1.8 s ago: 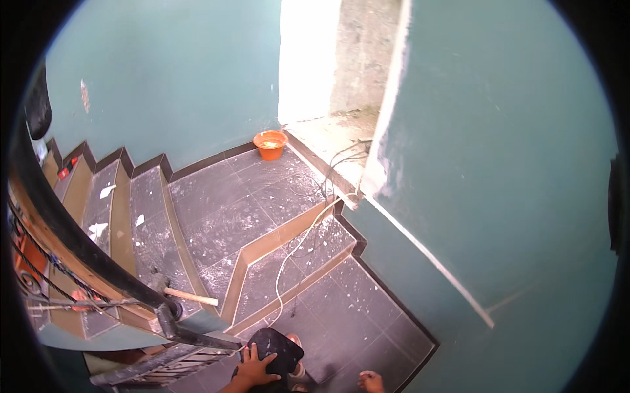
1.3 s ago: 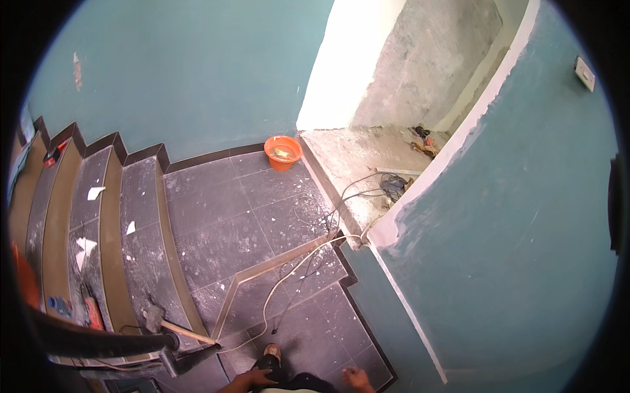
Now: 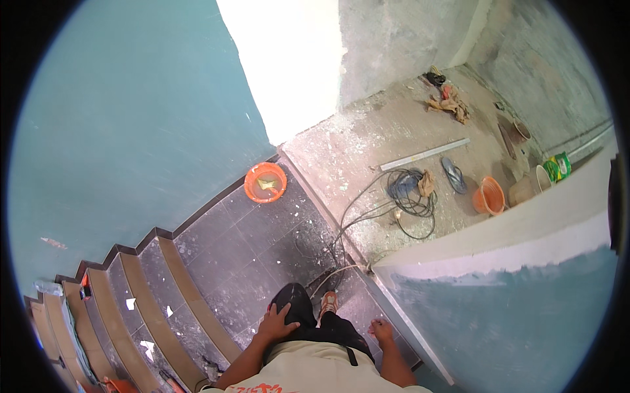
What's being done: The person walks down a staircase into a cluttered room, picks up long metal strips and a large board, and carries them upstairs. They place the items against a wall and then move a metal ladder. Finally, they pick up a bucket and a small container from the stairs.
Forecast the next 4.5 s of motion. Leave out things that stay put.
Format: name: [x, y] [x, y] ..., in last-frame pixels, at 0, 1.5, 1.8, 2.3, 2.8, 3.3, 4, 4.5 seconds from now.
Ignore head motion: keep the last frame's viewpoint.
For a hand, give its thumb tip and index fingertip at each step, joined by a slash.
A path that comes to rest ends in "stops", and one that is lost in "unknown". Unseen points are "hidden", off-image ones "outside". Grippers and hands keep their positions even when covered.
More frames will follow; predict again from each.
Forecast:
left hand: [300, 326]/[288, 304] [295, 197]/[293, 198] [318, 152]/[314, 157] [335, 78]/[332, 84] [363, 64]/[360, 71] [401, 52]/[397, 58] [457, 61]/[454, 65] [490, 74]/[487, 76]
right hand: [372, 321]/[371, 321] [366, 230]/[368, 233] [378, 200]/[380, 207] [416, 170]/[413, 179] [433, 132]/[431, 142] [446, 117]/[444, 127] [488, 117]/[485, 123] [477, 106]/[472, 109]

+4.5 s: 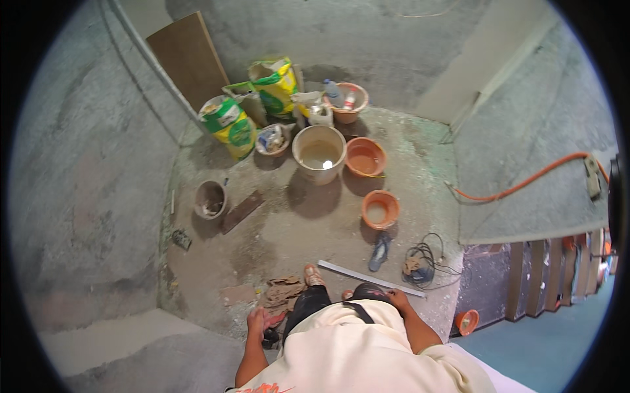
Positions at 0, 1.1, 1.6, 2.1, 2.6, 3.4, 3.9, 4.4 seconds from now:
short metal strip: [372, 279] [372, 279] [372, 279] [372, 279] [367, 279] [356, 248] [324, 227] [273, 187]
left hand: [261, 308]/[264, 309] [287, 283]/[285, 283] [329, 328]/[319, 315] [330, 326]/[316, 311] [328, 324]/[313, 313] [298, 307]/[294, 306] [237, 269]/[240, 273] [155, 170]/[155, 172]
right hand: [383, 293]/[385, 293] [390, 333]/[390, 332] [392, 327]/[392, 326] [377, 292]/[383, 281] [379, 287]/[381, 280] [366, 261]/[373, 259] [332, 240]/[337, 232] [271, 196]/[276, 190]

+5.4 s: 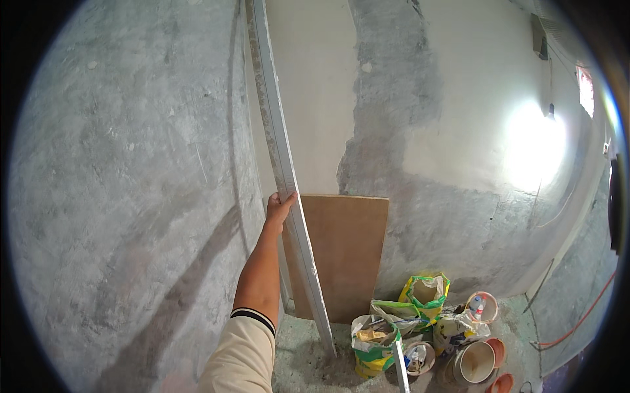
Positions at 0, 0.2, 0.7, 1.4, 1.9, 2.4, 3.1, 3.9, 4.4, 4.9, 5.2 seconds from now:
short metal strip: [404, 378] [404, 372] outside outside outside outside outside outside outside stops
long metal channel with wood blocks: [283, 172] [285, 170] [271, 196] [234, 280] [224, 296] [247, 308] [238, 317] [253, 334] [267, 339] [282, 352] [277, 357]
left hand: [297, 194]/[282, 195] [297, 194]/[289, 201] [299, 210]/[273, 205] [252, 271]/[223, 256] [224, 261]/[163, 250] [221, 279]/[192, 232] [209, 278]/[174, 244] [168, 295]/[155, 247] [161, 286]/[168, 286] [153, 320]/[161, 310] [141, 335]/[149, 305]

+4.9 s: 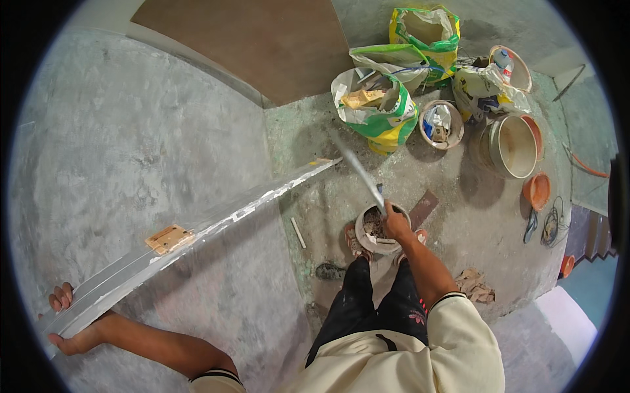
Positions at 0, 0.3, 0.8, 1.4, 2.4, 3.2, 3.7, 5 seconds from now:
short metal strip: [380, 202] [379, 205] [367, 229] [371, 222] [374, 199] [372, 200] [362, 218] [377, 200]
long metal channel with wood blocks: [79, 312] [82, 320] [74, 304] [74, 299] [134, 353] [140, 355] [147, 354] hidden
right hand: [384, 220]/[385, 202] [387, 222]/[388, 203] [380, 253]/[376, 228] [383, 246]/[381, 221] [384, 221]/[381, 199] [384, 219]/[379, 198] [381, 241]/[374, 217] [384, 222]/[377, 201]

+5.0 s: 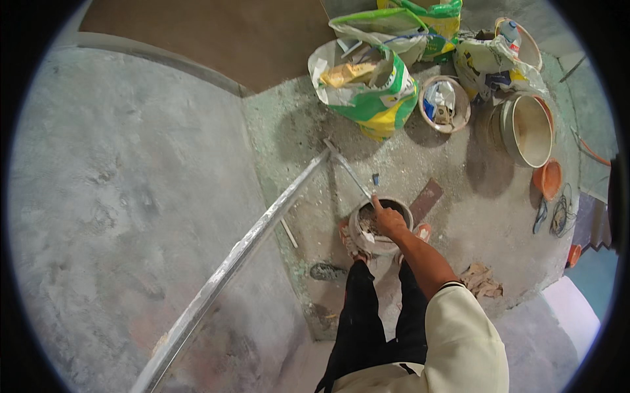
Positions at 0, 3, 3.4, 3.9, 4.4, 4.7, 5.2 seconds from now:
short metal strip: [371, 197] [355, 308] [306, 354] [250, 380] hidden outside hidden
right hand: [380, 223]/[371, 199] [388, 330]/[371, 303] [360, 374]/[335, 354] outside/[294, 387] unknown

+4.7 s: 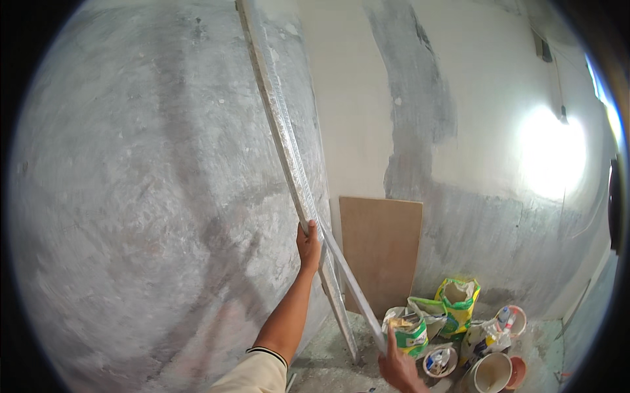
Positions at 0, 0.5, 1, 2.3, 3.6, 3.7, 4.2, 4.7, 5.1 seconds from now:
short metal strip: [378, 332] [374, 284] [386, 275] [401, 209] [409, 95] [422, 80] [385, 233] [377, 312] [414, 368]
long metal channel with wood blocks: [300, 192] [324, 181] [346, 179] [351, 171] [361, 166] [372, 166] [337, 169] [308, 168] [315, 191]
left hand: [310, 221]/[309, 217] [318, 216]/[334, 218] [338, 216]/[347, 214] [340, 212]/[356, 217] [352, 216]/[360, 216] [353, 215]/[360, 214] [338, 203]/[332, 196] [304, 204]/[310, 199] [336, 216]/[310, 205]
right hand: [380, 355]/[392, 324] [371, 315]/[385, 289] [379, 304]/[394, 281] [394, 241]/[408, 212] [409, 120]/[422, 93] [412, 102]/[424, 75] [383, 246]/[394, 219] [384, 344]/[392, 323] [406, 388]/[421, 379]

